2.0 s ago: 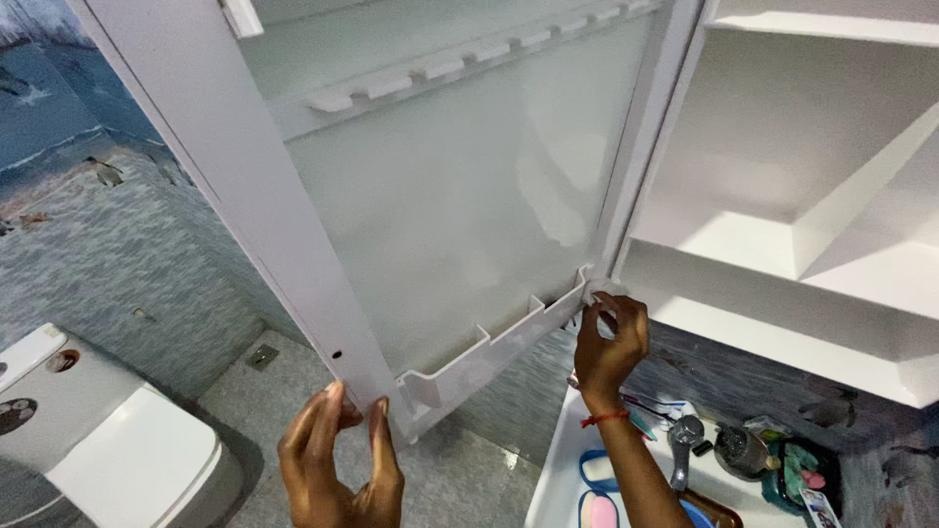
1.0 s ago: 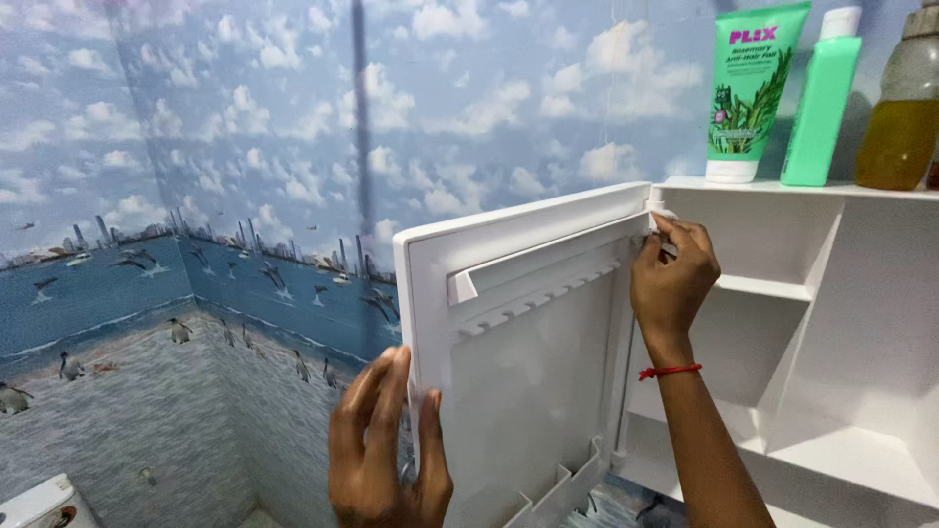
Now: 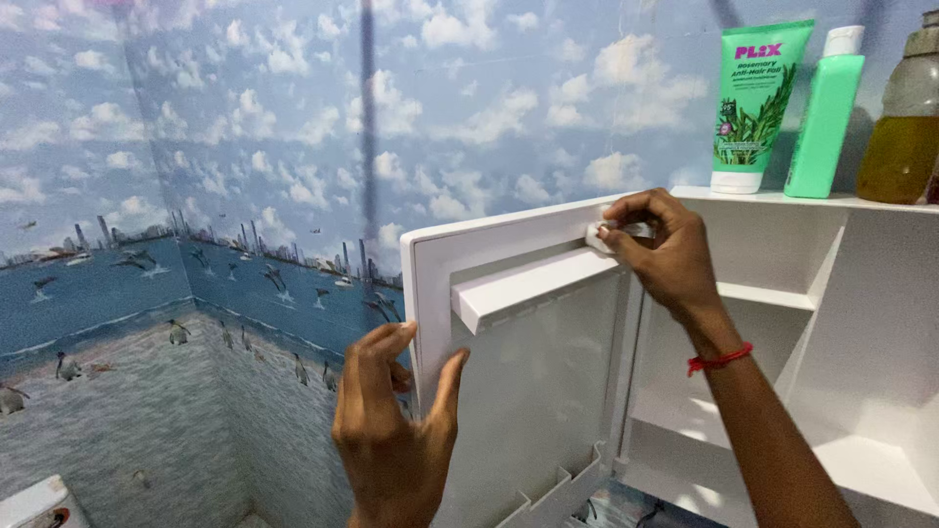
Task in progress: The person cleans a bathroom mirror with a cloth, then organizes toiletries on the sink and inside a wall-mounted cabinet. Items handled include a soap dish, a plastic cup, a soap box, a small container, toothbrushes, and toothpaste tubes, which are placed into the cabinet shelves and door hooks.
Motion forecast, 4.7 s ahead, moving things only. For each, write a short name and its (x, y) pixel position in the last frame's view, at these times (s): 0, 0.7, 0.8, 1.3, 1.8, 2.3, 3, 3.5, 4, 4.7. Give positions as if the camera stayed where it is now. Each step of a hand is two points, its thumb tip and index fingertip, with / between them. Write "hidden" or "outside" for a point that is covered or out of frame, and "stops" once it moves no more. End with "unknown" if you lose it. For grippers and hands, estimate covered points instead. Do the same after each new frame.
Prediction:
white mirrored cabinet door: (531, 381) (520, 376) (525, 381) (528, 381) (503, 392) (497, 366) (553, 406) (717, 423) (799, 391) (835, 399)
small white cloth: (605, 236) (525, 268) (579, 255) (711, 239) (446, 242) (424, 413) outside outside outside (694, 253)
left hand: (458, 363)/(407, 329) (445, 329)/(402, 322) (450, 331)/(406, 320) (450, 326)/(409, 322) (436, 327)/(392, 331) (367, 375)/(350, 358) (550, 421)/(510, 380) (838, 238)/(835, 170) outside/(935, 210) outside
right hand: (605, 231)/(610, 221) (522, 299)/(515, 282) (576, 276)/(575, 260) (721, 248)/(730, 238) (460, 250)/(463, 227) (418, 447)/(417, 425) outside outside outside (643, 344)/(655, 310)

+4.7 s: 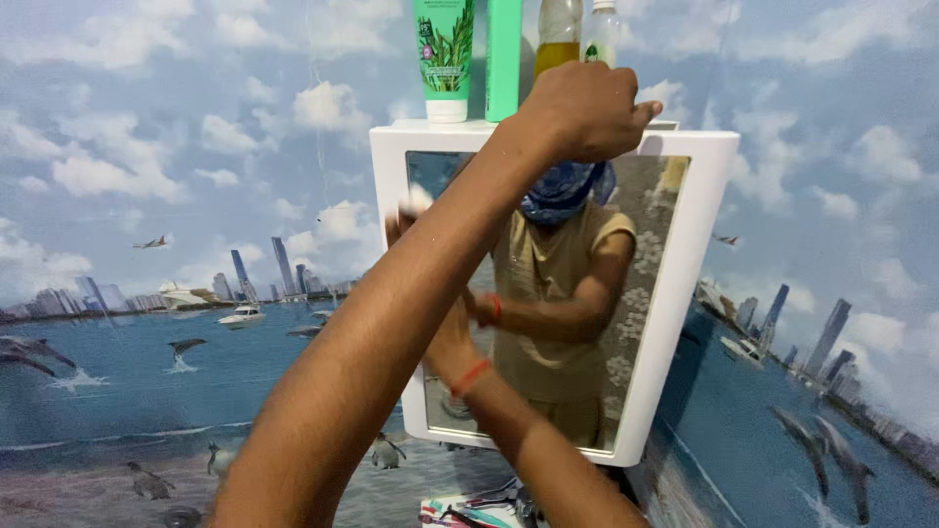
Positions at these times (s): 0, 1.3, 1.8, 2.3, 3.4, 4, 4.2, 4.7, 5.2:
white mirrored cabinet door: (536, 301) hidden hidden (532, 292) (496, 299) (509, 286) (507, 285) (497, 324) (313, 383)
small white cloth: (417, 202) hidden (513, 428) (462, 389) (605, 184) (545, 424) (456, 417) (498, 475) (535, 525)
right hand: (392, 302)/(395, 265) (381, 308)/(421, 255) (465, 474)/(497, 426) (410, 446)/(456, 374) (536, 220)/(613, 160) (482, 462)/(541, 417) (410, 469)/(450, 405) (481, 456)/(477, 450) (519, 462)/(498, 464)

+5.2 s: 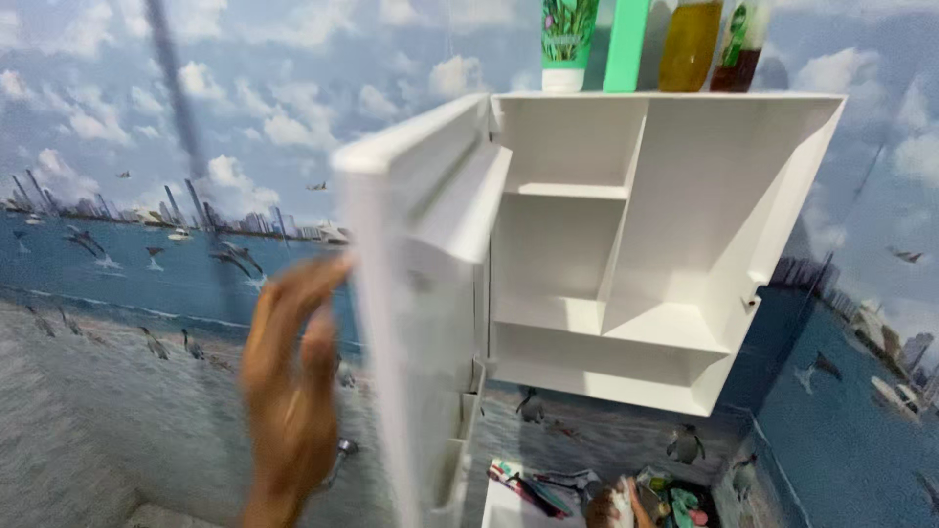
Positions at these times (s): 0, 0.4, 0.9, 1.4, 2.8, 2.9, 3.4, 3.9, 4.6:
white mirrored cabinet door: (433, 323) (364, 284) (368, 421) stops
small white cloth: (621, 509) (605, 517) outside hidden (619, 505) (624, 516) outside outside outside
left hand: (324, 328)/(352, 285) (298, 437)/(280, 393) outside/(579, 500) (638, 495)/(629, 499) (611, 492)/(613, 501) (602, 489)/(605, 502) outside outside outside
right hand: (615, 444)/(591, 440) (616, 486)/(601, 477) (642, 503)/(624, 494) outside (627, 507)/outside (628, 494)/outside outside outside outside

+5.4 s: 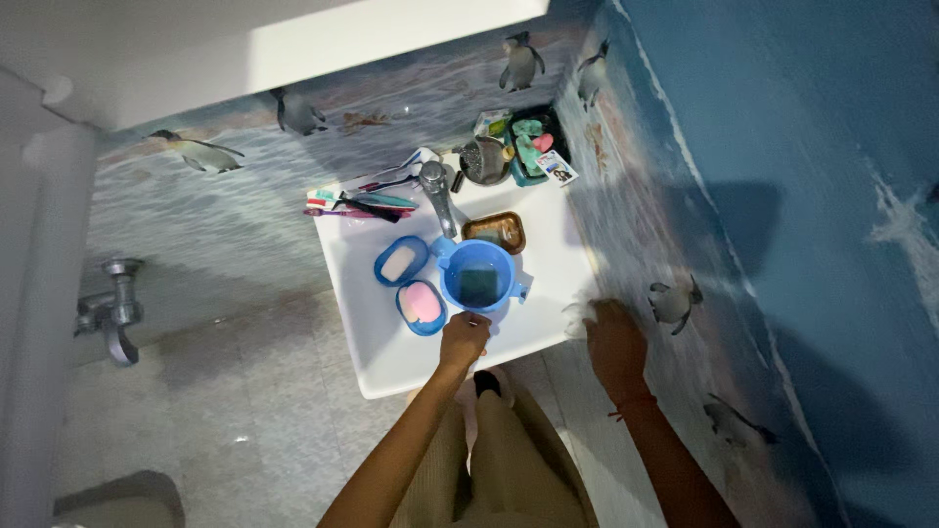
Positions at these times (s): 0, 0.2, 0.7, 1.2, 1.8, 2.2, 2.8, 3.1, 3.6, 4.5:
blue soap dish with pink soap: (421, 307) (421, 307) (421, 307) (421, 307) (421, 307) (421, 310) (414, 320) (406, 323) (386, 324) (426, 304)
cream soap bar: (408, 307) (408, 307) (408, 307) (408, 307) (408, 307) (412, 312) (406, 319) (398, 321) (376, 321) (416, 299)
blue plastic mug: (478, 277) (478, 277) (478, 277) (478, 277) (478, 277) (478, 277) (478, 277) (481, 269) (482, 282) (411, 290)
left hand: (484, 323)/(487, 324) (488, 326)/(490, 325) (450, 325)/(453, 321) (380, 313)/(376, 302) (385, 347)/(383, 340) (416, 334)/(416, 342) (409, 345)/(415, 353) (401, 347)/(406, 350) (381, 353)/(387, 352) (416, 320)/(420, 329)
right hand: (587, 322)/(596, 305) (588, 326)/(591, 313) (540, 289)/(538, 277) (445, 326)/(441, 316) (447, 327)/(460, 330) (448, 322)/(452, 330) (493, 275)/(506, 269) (505, 261)/(512, 249) (502, 268)/(514, 258) (484, 254)/(496, 243)

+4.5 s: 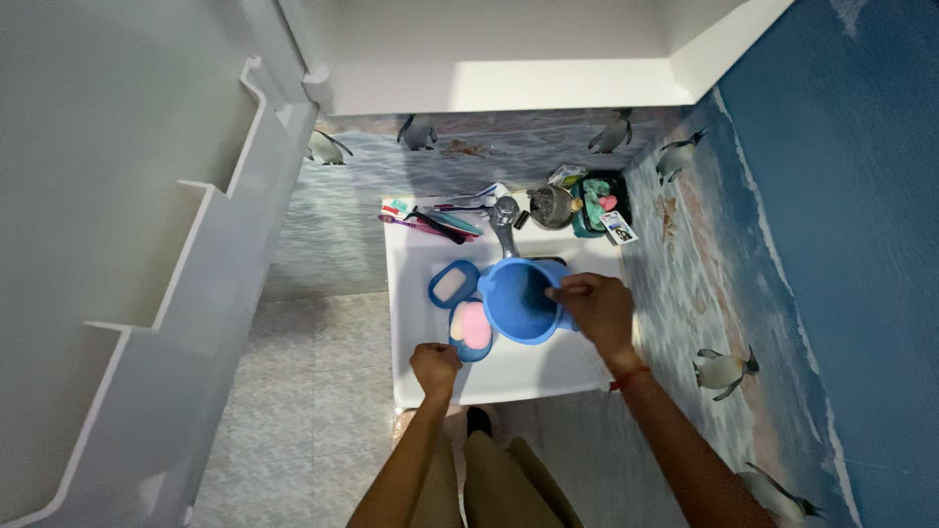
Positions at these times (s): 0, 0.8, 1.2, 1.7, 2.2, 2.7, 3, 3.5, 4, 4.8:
blue soap dish with pink soap: (471, 330) (440, 323) (448, 321) (452, 316) (457, 326) (474, 300) (484, 304) (463, 266) (420, 316) (409, 330)
cream soap bar: (458, 324) (425, 315) (432, 307) (438, 302) (442, 312) (459, 294) hidden hidden hidden hidden
blue plastic mug: (524, 301) (516, 316) stops
left hand: (452, 345)/(453, 354) (406, 347)/(415, 344) (410, 342)/(418, 338) (417, 335)/(416, 330) (429, 339)/(428, 340) (433, 318)/(432, 300) (435, 324)/(436, 301) (437, 291)/(441, 301) (400, 339)/(406, 352) (391, 357)/(396, 357)
right hand: (549, 294)/(560, 287) (546, 317)/(551, 317) (546, 329)/(546, 327) (529, 305)/(546, 295) (465, 340)/(494, 306) (472, 317)/(517, 276) (483, 319)/(542, 274) (473, 275)/(498, 262) (480, 318)/(477, 310) (475, 321)/(479, 295)

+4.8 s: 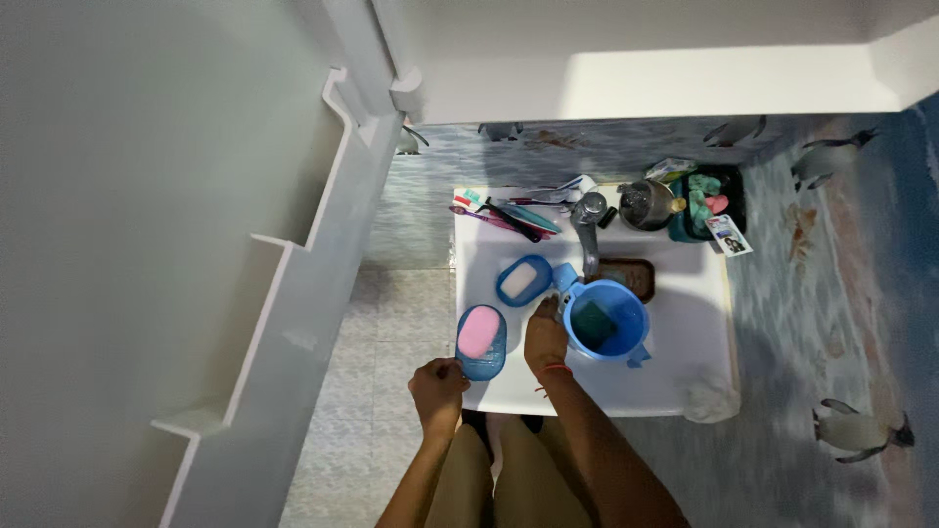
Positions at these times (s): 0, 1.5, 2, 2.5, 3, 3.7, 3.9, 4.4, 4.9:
blue soap dish with pink soap: (480, 342) (518, 320) (569, 300) (593, 311) (593, 325) (607, 320) (603, 302) (705, 18) outside
cream soap bar: hidden (534, 330) (595, 329) (617, 349) (615, 354) (608, 342) (605, 333) (713, 80) outside
left hand: (457, 365)/(461, 365) (493, 348)/(497, 346) (526, 320)/(532, 322) (541, 324)/(545, 330) (538, 326)/(541, 338) (545, 332)/(548, 331) (537, 330)/(539, 326) (562, 74)/(554, 121) outside
right hand: (541, 325)/(549, 298) (540, 338)/(541, 335) (628, 344)/(624, 325) (622, 368)/(654, 344) (597, 400)/(643, 310) (672, 311)/(672, 284) (715, 298)/(729, 266) outside (871, 187)/(937, 100)

